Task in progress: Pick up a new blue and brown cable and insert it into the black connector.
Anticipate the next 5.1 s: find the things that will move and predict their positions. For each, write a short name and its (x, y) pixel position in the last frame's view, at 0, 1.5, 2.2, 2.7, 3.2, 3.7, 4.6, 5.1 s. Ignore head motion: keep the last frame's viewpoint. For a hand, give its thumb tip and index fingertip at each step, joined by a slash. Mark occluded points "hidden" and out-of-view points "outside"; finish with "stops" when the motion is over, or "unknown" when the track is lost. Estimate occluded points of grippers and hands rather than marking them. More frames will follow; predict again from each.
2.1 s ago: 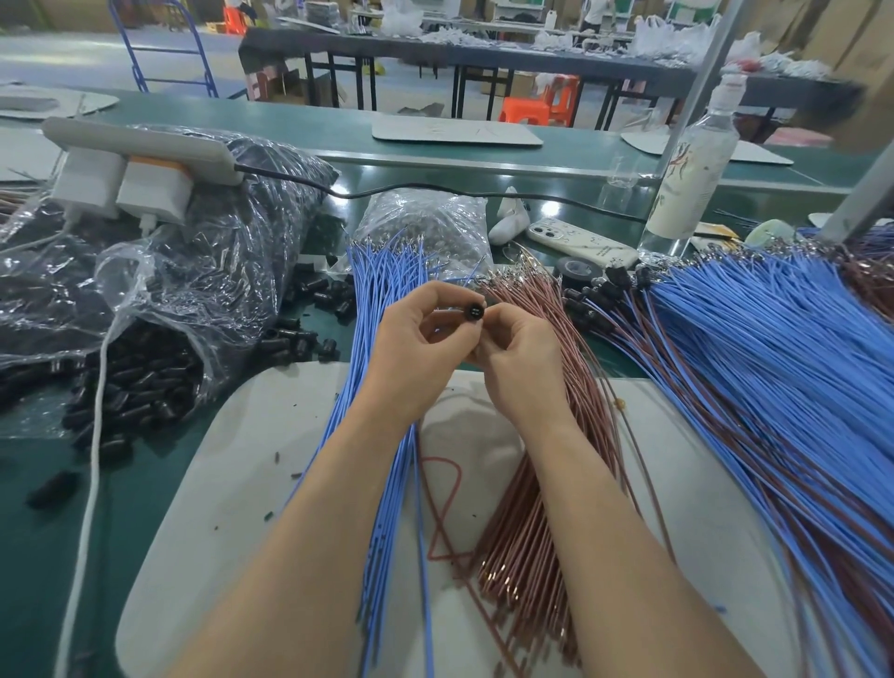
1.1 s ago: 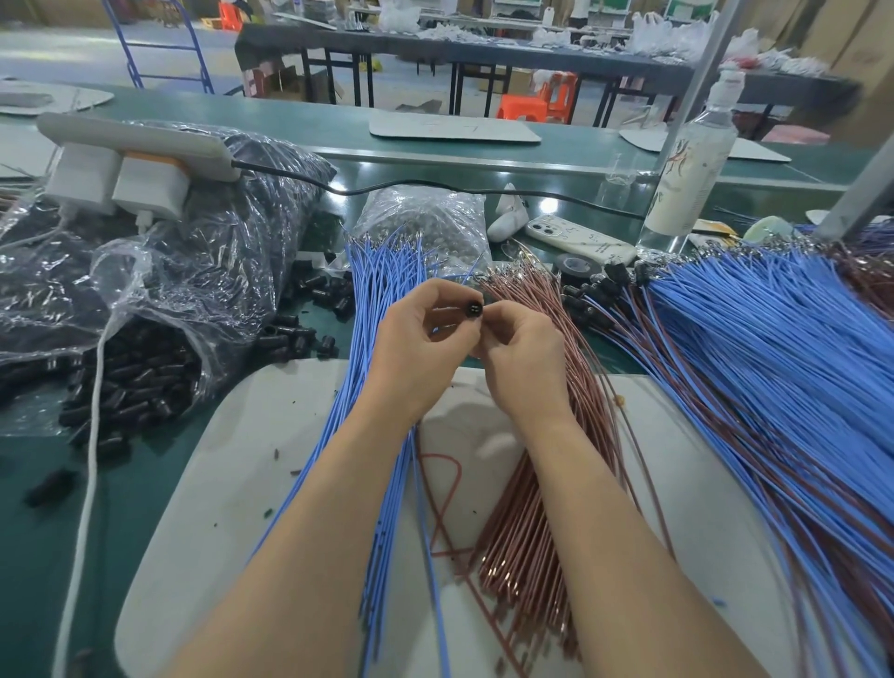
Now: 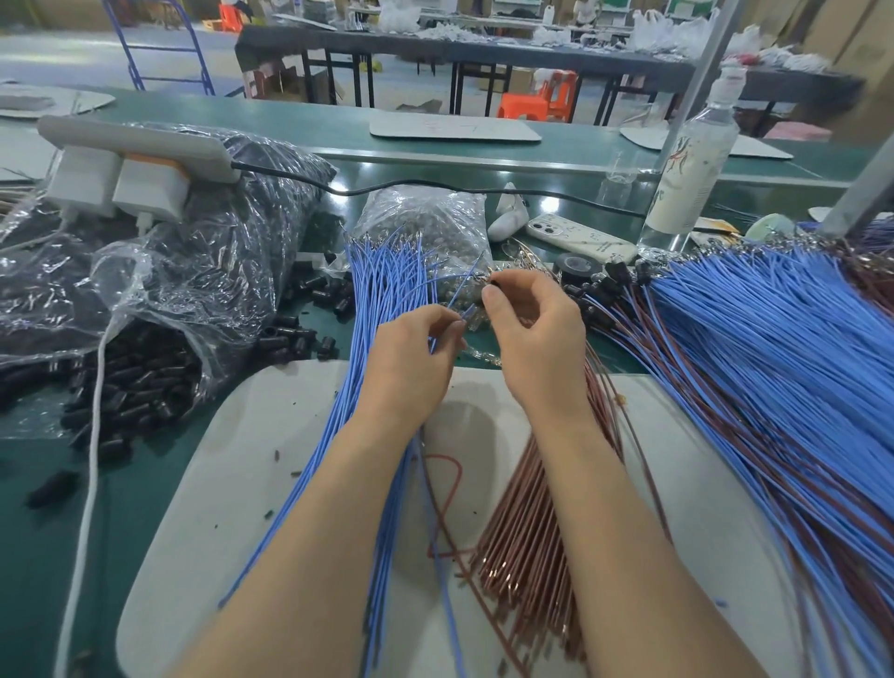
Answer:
black connector: hidden (480, 302) (483, 302) (479, 303) (470, 305) (480, 299) (457, 297) (473, 303)
brown cable: hidden (422, 508) (428, 503) (446, 496) (435, 496) (431, 496) (415, 499) (418, 505)

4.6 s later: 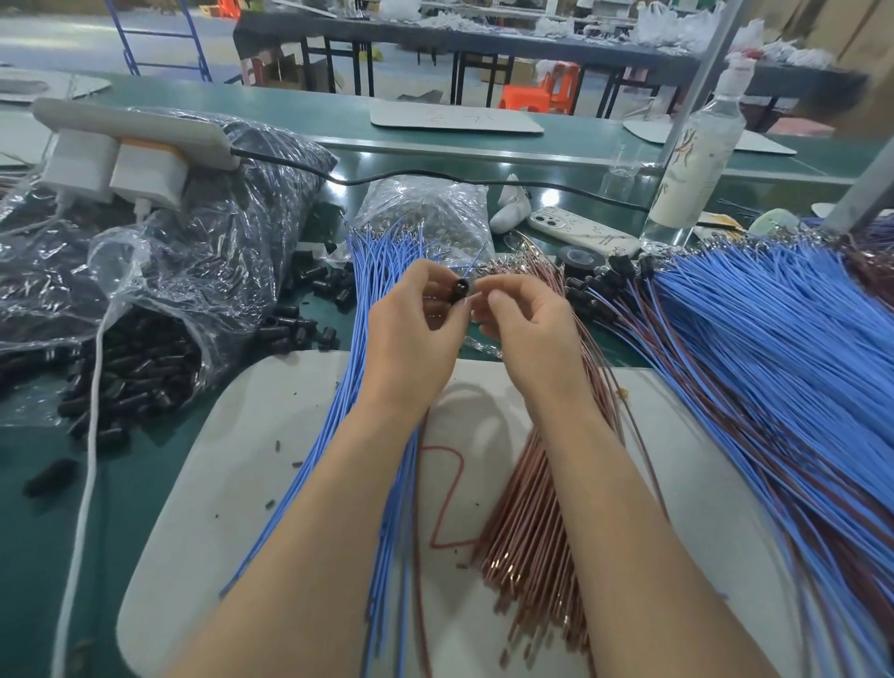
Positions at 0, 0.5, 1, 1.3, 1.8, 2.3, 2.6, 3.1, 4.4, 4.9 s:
black connector: (460, 288) (476, 294) (484, 305) (476, 307) (484, 307) (486, 307) (435, 265) (453, 291) (500, 288) (495, 283)
blue cable: (407, 496) (411, 496) (413, 495) (419, 495) (418, 496) (419, 500) (419, 483) (421, 492) (427, 487) (418, 496)
brown cable: (416, 489) (419, 496) (420, 495) (423, 495) (423, 496) (424, 500) (450, 476) (426, 485) (435, 487) (450, 483)
left hand: (470, 297)/(465, 286) (489, 304)/(478, 293) (488, 322)/(492, 302) (481, 319)/(483, 304) (490, 324)/(488, 302) (492, 325)/(491, 307) (451, 272)/(447, 260) (457, 304)/(463, 285) (478, 310)/(488, 310) (473, 304)/(482, 310)
right hand: (489, 298)/(473, 287) (476, 320)/(466, 323) (486, 322)/(482, 330) (484, 324)/(468, 319) (487, 328)/(475, 329) (490, 329)/(475, 330) (508, 317)/(494, 301) (472, 337)/(466, 313) (481, 286)/(476, 293) (473, 283)/(471, 289)

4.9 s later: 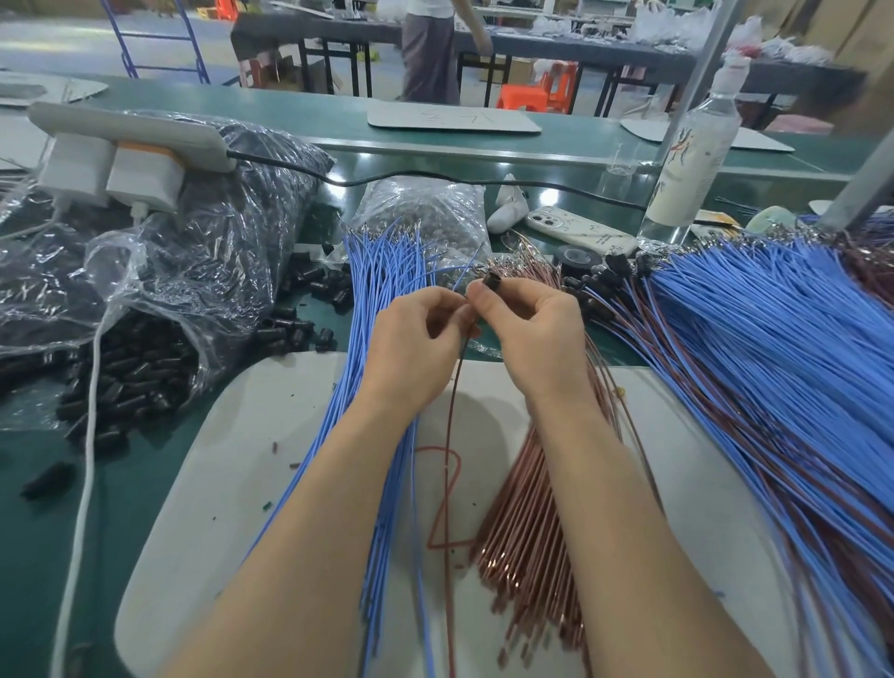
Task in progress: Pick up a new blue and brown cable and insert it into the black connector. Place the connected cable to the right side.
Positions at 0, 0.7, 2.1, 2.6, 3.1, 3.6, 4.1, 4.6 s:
black connector: (490, 282) (484, 281) (459, 289) (473, 300) (475, 309) (480, 305) (426, 265) (457, 293)
blue cable: (415, 496) (422, 490) (437, 488) (434, 493) (431, 491) (431, 495) (434, 480) (421, 494)
brown cable: (447, 482) (451, 483) (445, 488) (439, 493) (436, 491) (438, 495) (445, 480) (425, 495)
left hand: (469, 304)/(477, 310) (475, 312)/(478, 310) (464, 305)/(466, 283) (479, 314)/(489, 292) (480, 323)/(493, 299) (485, 323)/(496, 299) (440, 274)/(439, 258) (451, 309)/(457, 266)
right hand: (469, 283)/(466, 289) (464, 288)/(457, 294) (459, 324)/(449, 331) (473, 323)/(467, 322) (481, 323)/(470, 323) (485, 321)/(473, 325) (485, 314)/(476, 296) (464, 295)/(466, 285)

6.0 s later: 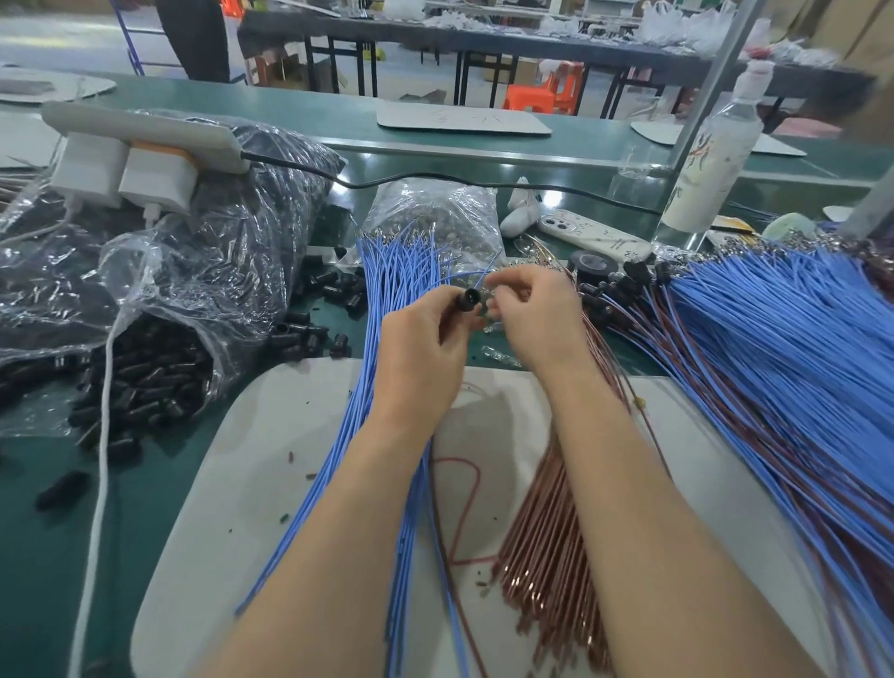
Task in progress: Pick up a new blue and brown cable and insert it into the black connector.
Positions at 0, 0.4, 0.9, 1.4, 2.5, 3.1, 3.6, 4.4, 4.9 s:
black connector: (469, 298) (472, 303) (468, 310) (473, 314) (477, 335) (472, 327) (466, 306) (465, 317) (473, 311)
blue cable: (430, 496) (431, 505) (429, 504) (433, 510) (427, 534) (427, 537) (432, 518) (418, 531) (407, 537)
brown cable: (434, 496) (435, 505) (435, 504) (438, 510) (444, 515) (442, 517) (438, 517) stops
left hand: (464, 307)/(478, 309) (481, 314)/(485, 310) (466, 317)/(481, 323) (466, 315)/(473, 330) (489, 333)/(477, 332) (486, 329)/(475, 327) (467, 315)/(476, 302) (471, 328)/(483, 323) (470, 319)/(473, 330)
right hand: (505, 291)/(483, 283) (493, 306)/(492, 291) (498, 294)/(499, 282) (499, 302)/(493, 300) (496, 315)/(493, 313) (490, 322)/(480, 303) (520, 308)/(514, 302) (479, 305)/(488, 308) (515, 297)/(501, 292)

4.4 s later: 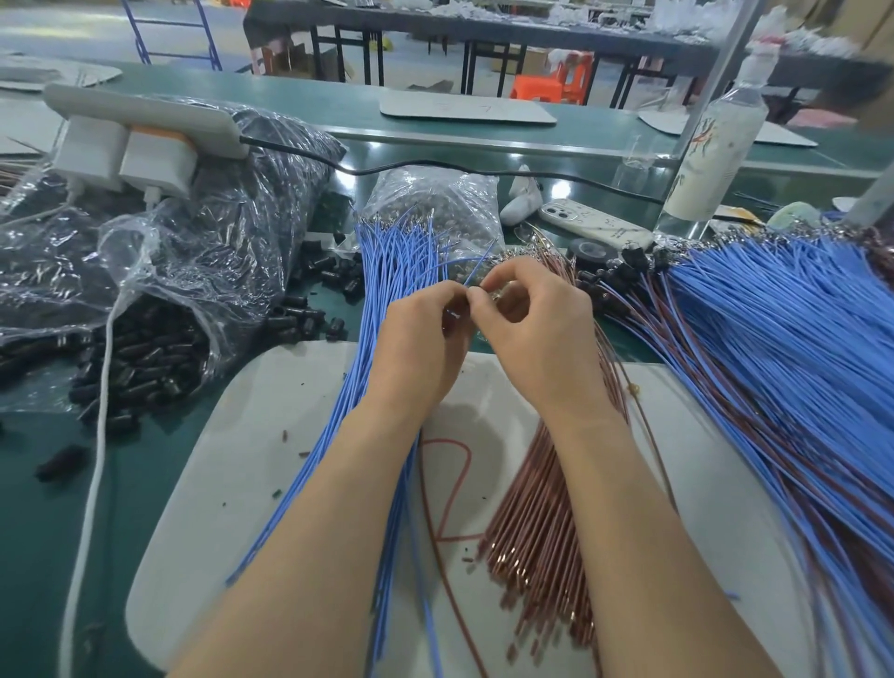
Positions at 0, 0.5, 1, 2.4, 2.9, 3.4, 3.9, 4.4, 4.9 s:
black connector: (460, 301) (468, 295) (473, 296) (482, 322) (477, 325) (464, 314) (429, 277) (435, 285) (442, 284)
blue cable: (409, 510) (399, 516) (403, 515) (402, 518) (395, 517) (397, 504) (419, 474) stops
brown cable: (425, 496) (424, 495) (425, 494) (428, 504) (428, 503) (434, 498) (426, 474) stops
left hand: (465, 312)/(477, 306) (464, 303)/(467, 313) (469, 301)/(471, 303) (486, 323)/(494, 309) (480, 328)/(490, 318) (464, 318)/(471, 308) (424, 284)/(431, 265) (430, 297)/(446, 278) (439, 294)/(455, 274)
right hand: (472, 287)/(481, 291) (508, 280)/(494, 274) (497, 279)/(495, 278) (499, 316)/(493, 311) (499, 313)/(490, 306) (517, 294)/(511, 290) (475, 305)/(463, 294) (458, 298)/(458, 286) (478, 255)/(470, 249)

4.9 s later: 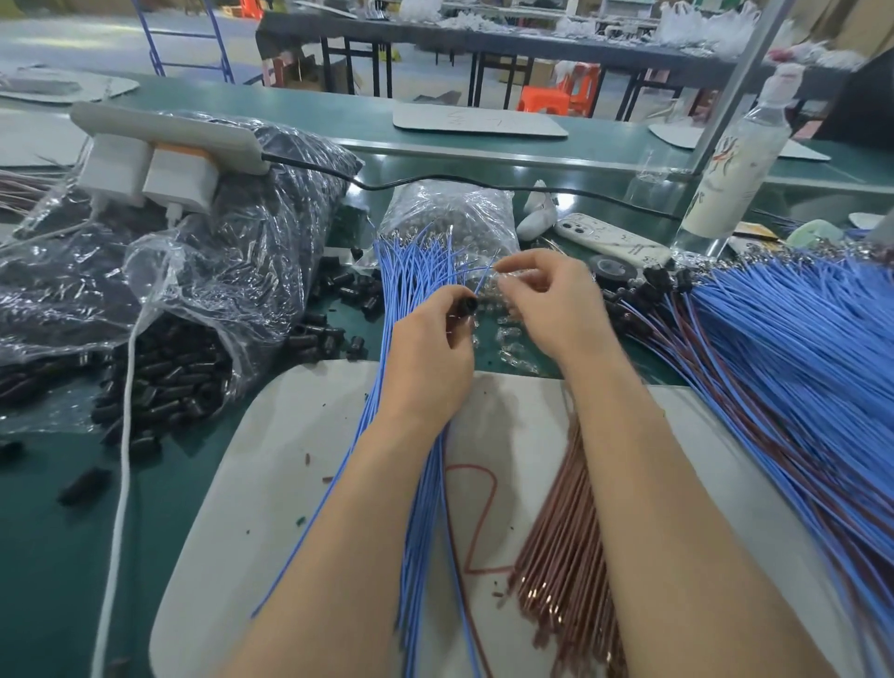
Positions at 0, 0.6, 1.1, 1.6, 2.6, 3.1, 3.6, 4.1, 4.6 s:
black connector: (465, 305) (489, 313) (500, 322) (497, 330) (499, 318) (499, 316) (496, 319) (500, 325) (485, 313)
blue cable: (443, 503) (439, 516) (446, 521) (438, 523) (446, 526) (446, 527) (450, 529) (456, 530) (456, 523)
brown cable: (447, 503) (444, 516) (469, 515) (465, 516) (449, 518) (449, 520) (455, 522) (458, 523) (463, 523)
left hand: (462, 314)/(478, 294) (486, 320)/(502, 303) (507, 326)/(515, 307) (505, 333)/(518, 330) (491, 336)/(492, 337) (493, 328)/(496, 334) (489, 331)/(487, 336) (501, 329)/(493, 325) (497, 313)/(492, 318)
right hand: (501, 276)/(492, 270) (507, 291)/(508, 298) (516, 288)/(518, 298) (511, 311)/(511, 307) (529, 299)/(521, 296) (523, 302)/(518, 302) (515, 306)/(513, 311) (516, 306)/(511, 310) (529, 305)/(522, 298)

